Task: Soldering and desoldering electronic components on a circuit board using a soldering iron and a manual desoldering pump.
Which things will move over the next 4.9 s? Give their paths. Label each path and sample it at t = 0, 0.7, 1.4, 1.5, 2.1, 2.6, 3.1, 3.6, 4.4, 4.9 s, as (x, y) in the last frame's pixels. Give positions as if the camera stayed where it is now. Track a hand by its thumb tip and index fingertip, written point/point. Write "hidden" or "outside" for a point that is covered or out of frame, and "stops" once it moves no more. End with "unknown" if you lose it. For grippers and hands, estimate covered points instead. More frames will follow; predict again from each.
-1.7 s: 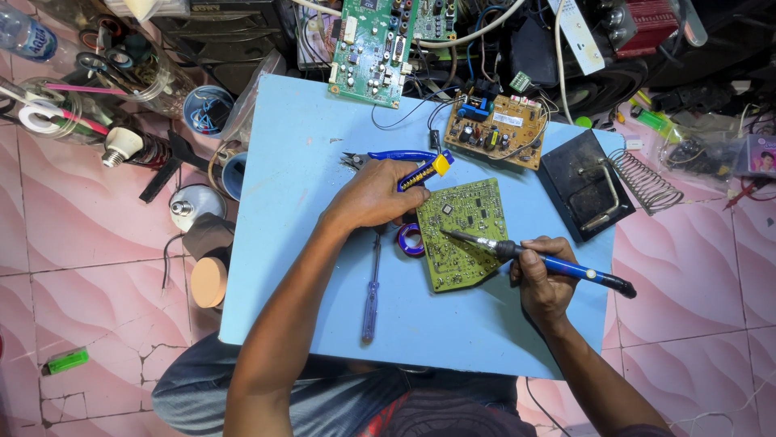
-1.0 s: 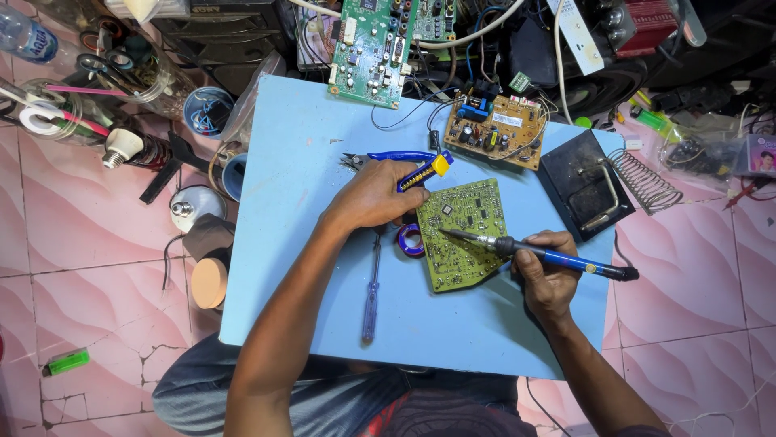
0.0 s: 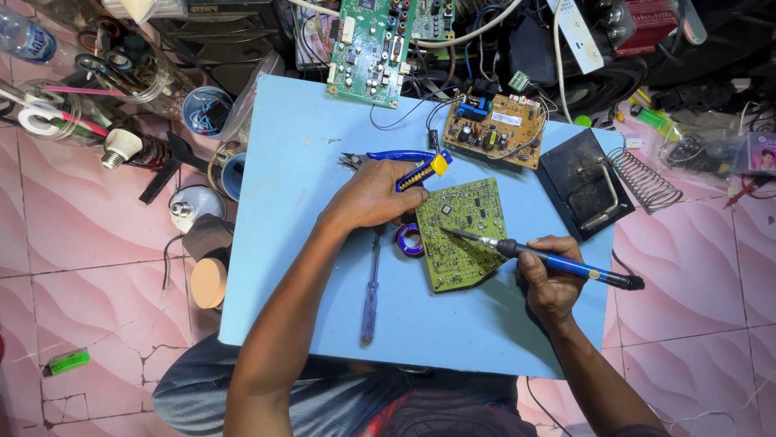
blue soldering iron: (542, 257) (523, 287) (503, 300) (504, 301) (501, 299) (504, 298) (504, 299) (504, 299) (530, 269) (556, 241)
right hand: (525, 250)/(532, 246) (501, 279)/(513, 276) (493, 300)/(500, 296) (492, 300)/(499, 296) (490, 300)/(494, 297) (494, 299)/(499, 294) (493, 300)/(498, 295) (492, 298)/(498, 294) (518, 265)/(524, 258) (552, 232)/(541, 229)

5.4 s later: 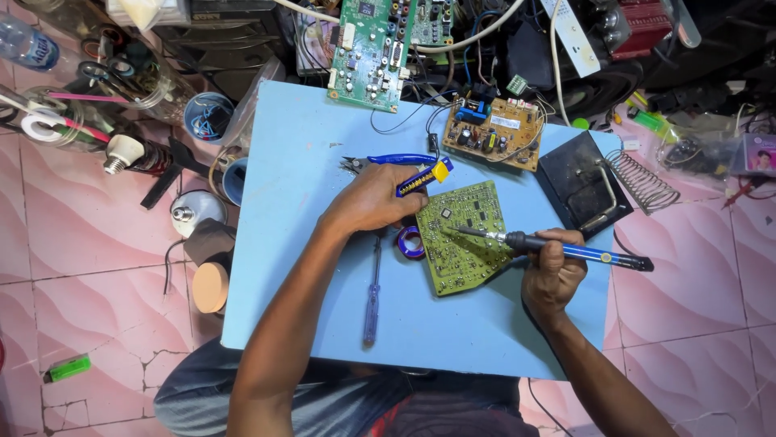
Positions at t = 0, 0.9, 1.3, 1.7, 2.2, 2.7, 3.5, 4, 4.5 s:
right hand: (557, 238)/(540, 235) (544, 230)/(530, 232) (543, 231)/(528, 230) (542, 229)/(526, 228) (541, 228)/(525, 227) (544, 229)/(528, 228) (539, 229)/(524, 228) (543, 229)/(527, 230) (546, 230)/(534, 231)

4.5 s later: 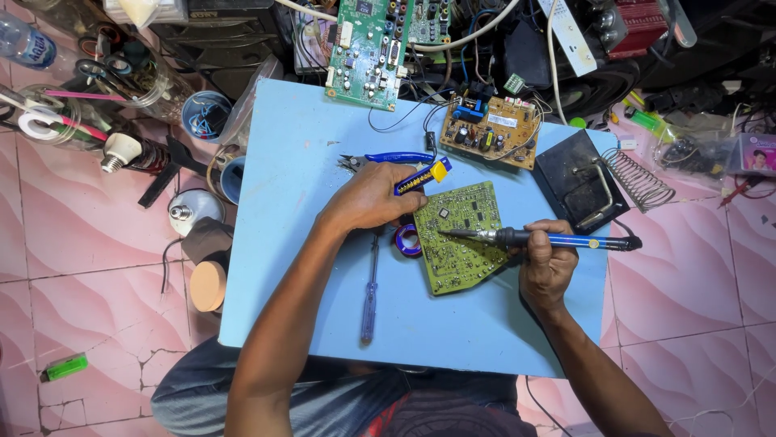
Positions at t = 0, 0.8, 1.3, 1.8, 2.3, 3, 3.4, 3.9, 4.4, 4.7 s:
right hand: (544, 230)/(532, 230) (540, 237)/(536, 235) stops

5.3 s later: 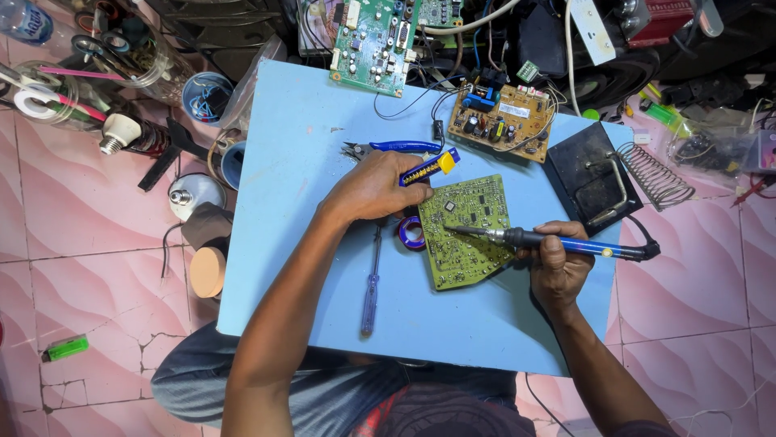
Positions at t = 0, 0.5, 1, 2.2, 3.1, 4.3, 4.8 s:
right hand: (549, 234)/(536, 230) (548, 234)/(536, 229) (549, 233)/(539, 230) (545, 241)/(542, 241) (536, 236)/(549, 231) (541, 254)/(550, 245) (535, 255)/(543, 247)

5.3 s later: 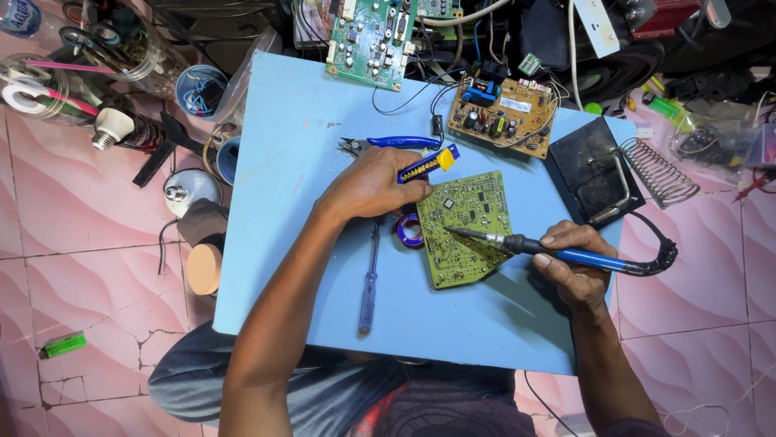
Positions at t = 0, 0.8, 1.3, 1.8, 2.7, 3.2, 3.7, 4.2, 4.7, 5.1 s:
blue soldering iron: (544, 250) (544, 252) (541, 254) (545, 253) (545, 251) (541, 258) (540, 258) (529, 279) (511, 295) (511, 293)
right hand: (537, 256)/(547, 248) (537, 258)/(546, 251) (535, 260)/(543, 251) (541, 258)/(549, 249) (542, 257)/(550, 249) (534, 261)/(543, 255) (530, 262)/(541, 254) (517, 278)/(534, 272) (506, 293)/(519, 291) (504, 291)/(515, 288)

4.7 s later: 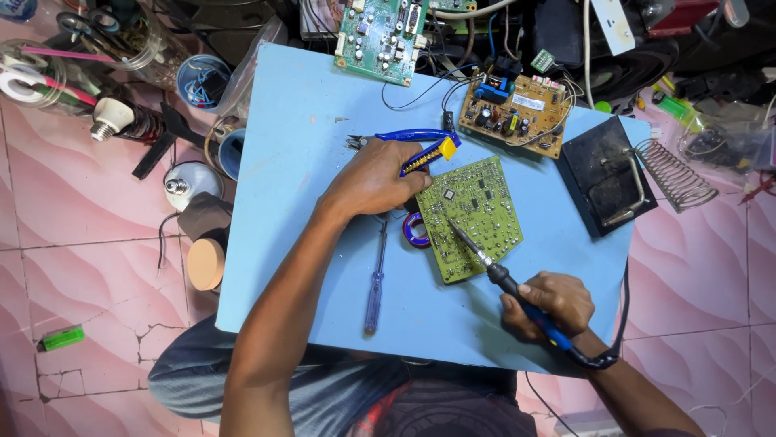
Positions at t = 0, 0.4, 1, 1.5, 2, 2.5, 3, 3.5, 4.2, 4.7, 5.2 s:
blue soldering iron: (517, 295) (516, 292) (524, 284) (525, 284) (530, 280) (523, 288) (534, 273) (537, 275) stops
left hand: (420, 178)/(424, 175) (419, 178)/(424, 176) (419, 179)/(425, 176) (419, 180)/(424, 175) (423, 177)/(429, 175) (424, 178)/(428, 177) (427, 177)/(435, 177) stops
right hand: (511, 293)/(524, 290) (509, 291)/(521, 288) (523, 283)/(532, 281) (524, 284)/(533, 282) (529, 277)/(537, 276) (519, 287)/(530, 286) (532, 274)/(540, 270) (540, 273)/(545, 271) stops

